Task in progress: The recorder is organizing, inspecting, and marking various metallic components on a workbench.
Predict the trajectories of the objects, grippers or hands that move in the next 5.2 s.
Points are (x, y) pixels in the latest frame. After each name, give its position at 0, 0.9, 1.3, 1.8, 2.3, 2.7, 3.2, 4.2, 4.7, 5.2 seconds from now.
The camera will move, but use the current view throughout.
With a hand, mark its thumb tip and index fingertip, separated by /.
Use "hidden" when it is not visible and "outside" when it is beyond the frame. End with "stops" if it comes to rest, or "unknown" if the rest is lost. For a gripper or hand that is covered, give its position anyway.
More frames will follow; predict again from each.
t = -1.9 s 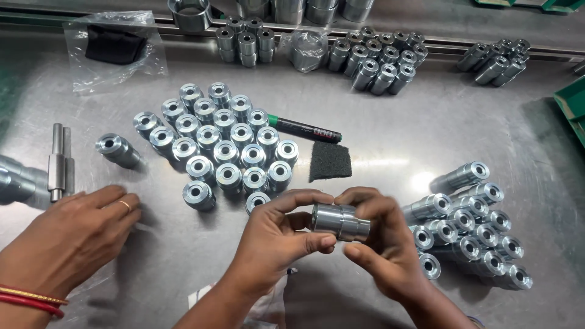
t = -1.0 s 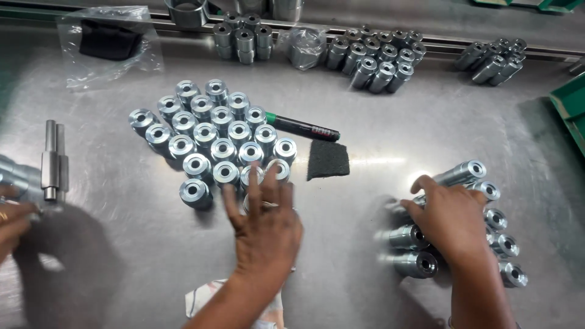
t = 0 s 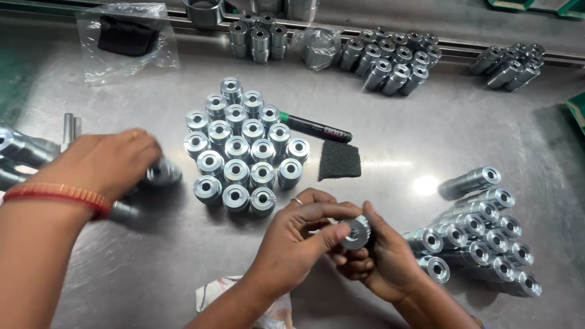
steel cylinder with bore: (355, 233) (340, 233) (315, 213) (286, 191) stops
steel cylinder with bore: (422, 241) (422, 241) (384, 246) (349, 239) (365, 224) (348, 247) hidden hidden (227, 206) (227, 206)
steel cylinder with bore: (471, 183) (471, 183) (471, 183) (471, 183) (471, 183) (471, 183) (422, 183) (370, 213) (344, 238) (351, 220)
left hand: (345, 227)/(353, 215) (345, 253)/(351, 212) (295, 215)/(306, 193) (358, 239)/(357, 226) (355, 252)/(355, 210) (349, 267)/(358, 232) (302, 236)/(310, 203) (274, 203)/(268, 143) (341, 223)/(346, 222) (342, 243)/(341, 208)
right hand: (372, 202)/(349, 240) (375, 237)/(386, 202) (377, 266)/(371, 240) (361, 208)/(340, 242) (371, 249)/(374, 213) (393, 217)/(394, 188) (416, 190)/(432, 168) (379, 188)/(362, 219) (354, 210)/(340, 245) (365, 241)/(363, 207)

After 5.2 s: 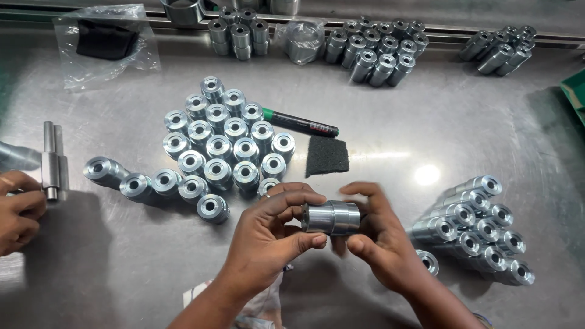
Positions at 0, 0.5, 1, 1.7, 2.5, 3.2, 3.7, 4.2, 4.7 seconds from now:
steel cylinder with bore: (331, 218) (327, 226) (286, 214) (233, 200) stops
steel cylinder with bore: (425, 263) (425, 263) (403, 258) (321, 230) (327, 222) (286, 208) (259, 182) (253, 182) (253, 182)
steel cylinder with bore: (433, 230) (433, 230) (433, 230) (433, 230) (433, 230) (425, 229) (382, 215) (356, 225) (358, 218)
left hand: (326, 242)/(325, 205) (327, 241)/(333, 204) (244, 213)/(266, 154) (315, 221)/(326, 213) (325, 251)/(326, 211) (299, 220)/(289, 190) (272, 197)/(255, 169) (347, 226)/(350, 214) (351, 243)/(351, 206)
right hand: (349, 239)/(348, 204) (333, 244)/(343, 204) (395, 273)/(405, 249) (343, 200)/(320, 238) (339, 246)/(343, 206) (433, 246)/(428, 215) (391, 186)/(359, 201) (366, 198)/(343, 225) (364, 243)/(366, 211)

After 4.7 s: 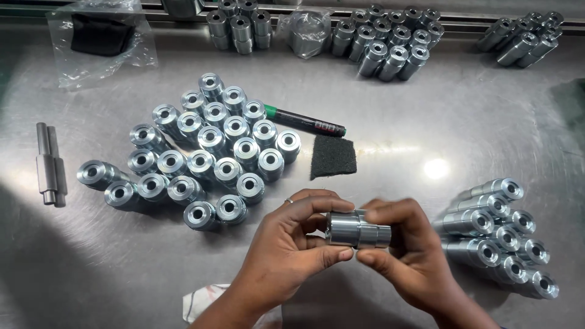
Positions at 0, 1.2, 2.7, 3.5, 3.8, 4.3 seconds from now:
steel cylinder with bore: (358, 230) (262, 183) stops
steel cylinder with bore: (501, 190) (345, 248) hidden (243, 210) stops
steel cylinder with bore: (488, 206) (488, 206) (441, 210) (349, 245) (352, 232) (351, 235)
left hand: (351, 255)/(352, 213) (356, 248)/(354, 225) (309, 237)/(317, 203) (343, 229)/(351, 223) (353, 251)/(355, 214) (351, 263)/(352, 217)
right hand: (365, 253)/(369, 217) (360, 209)/(336, 239) (428, 215)/(455, 197) (366, 208)/(339, 240) (385, 212)/(353, 215) (364, 263)/(371, 221)

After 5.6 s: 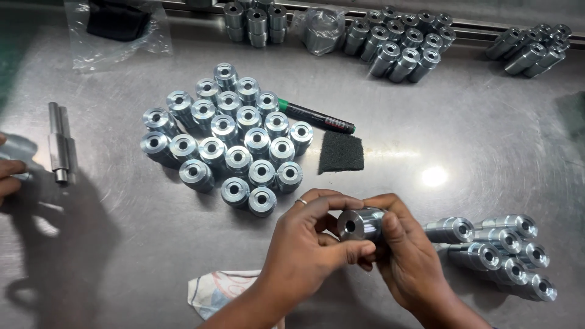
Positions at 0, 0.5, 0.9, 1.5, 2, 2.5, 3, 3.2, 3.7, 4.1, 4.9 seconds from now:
steel cylinder with bore: (236, 192) (236, 192) (236, 192) (199, 177) (181, 180) stops
steel cylinder with bore: (362, 226) (368, 231) (354, 225) (283, 199) (235, 182) stops
steel cylinder with bore: (452, 230) (452, 230) (452, 230) (380, 227) (349, 251) (358, 223) (367, 235) (350, 228) (295, 204) (263, 190) (263, 190)
steel cylinder with bore: (515, 225) (515, 225) (515, 225) (515, 225) (515, 225) (515, 225) (515, 225) (474, 218) (410, 207) (356, 250) (379, 232)
left hand: (370, 247)/(361, 205) (360, 253)/(361, 213) (348, 241)/(357, 204) (279, 195)/(243, 123) (366, 245)/(361, 227) (359, 249)/(357, 209) (357, 253)/(367, 214) (349, 246)/(364, 214) (284, 204)/(294, 167) (353, 234)/(351, 228) (366, 255)/(370, 216)
right hand: (394, 213)/(366, 212) (373, 255)/(381, 219) (373, 239)/(384, 208) (367, 238)/(364, 221) (350, 212)/(334, 243) (371, 241)/(375, 211) (360, 258)/(379, 216) (417, 225)/(440, 184) (396, 217)/(394, 198) (350, 204)/(326, 229) (373, 256)/(381, 216)

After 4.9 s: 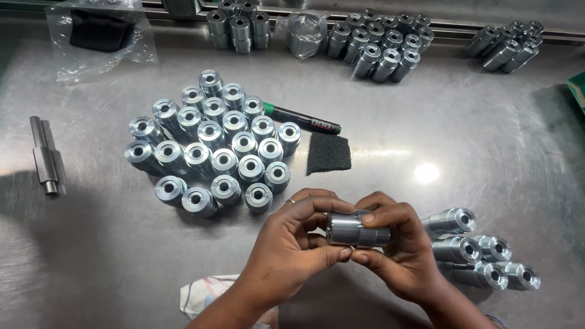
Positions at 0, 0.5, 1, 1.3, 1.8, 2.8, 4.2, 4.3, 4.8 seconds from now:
steel cylinder with bore: (358, 230) (343, 233) (310, 219) (293, 212) (268, 202) stops
steel cylinder with bore: (452, 221) (452, 221) (394, 220) (350, 220) (343, 229) (334, 230) (301, 189) stops
steel cylinder with bore: (457, 249) (457, 249) (457, 249) (457, 249) (457, 249) (457, 249) (362, 227) (345, 221) (346, 227)
left hand: (350, 254)/(352, 215) (343, 249)/(349, 210) (288, 217)/(288, 193) (293, 206)/(311, 190) (341, 234)/(346, 211) (337, 241)/(343, 207) (329, 216)/(327, 195) (344, 229)/(339, 197) (345, 241)/(348, 210)
right hand: (358, 254)/(364, 214) (358, 255)/(379, 204) (394, 237)/(394, 214) (364, 198)/(346, 211) (366, 198)/(347, 231) (345, 250)/(351, 211) (363, 230)/(364, 212) (362, 208)/(345, 214) (369, 203)/(346, 228)

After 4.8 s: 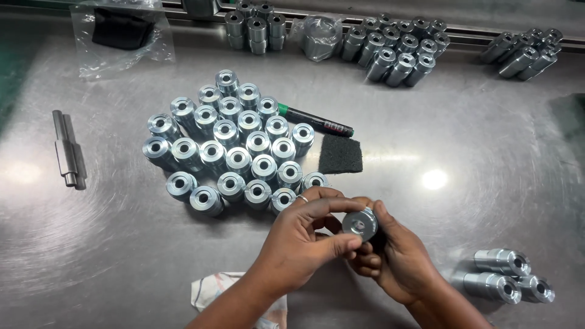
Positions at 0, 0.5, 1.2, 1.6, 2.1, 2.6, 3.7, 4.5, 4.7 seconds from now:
steel cylinder with bore: (314, 184) (314, 184) (314, 184) (336, 163) (327, 159) stops
steel cylinder with bore: (360, 226) (360, 224) (335, 221) (318, 182) (317, 180) (317, 180) (317, 180) (317, 180) hidden
steel cylinder with bore: (503, 262) (503, 262) (501, 256) (418, 233) (345, 237) (359, 220) (359, 224) (367, 229) hidden
left hand: (359, 239)/(362, 209) (357, 249)/(359, 208) (340, 234)/(332, 203) (321, 204)/(311, 163) (367, 251)/(357, 226) (358, 241)/(356, 207) (357, 248)/(359, 211) (354, 250)/(354, 210) (338, 241)/(339, 224)
right hand: (382, 204)/(359, 228) (369, 248)/(379, 214) (486, 264)/(520, 252) (407, 241)/(415, 220) (366, 204)/(338, 232) (379, 210)/(355, 212) (362, 245)/(361, 204) (188, 83)/(166, 37) (89, 156)/(39, 130)

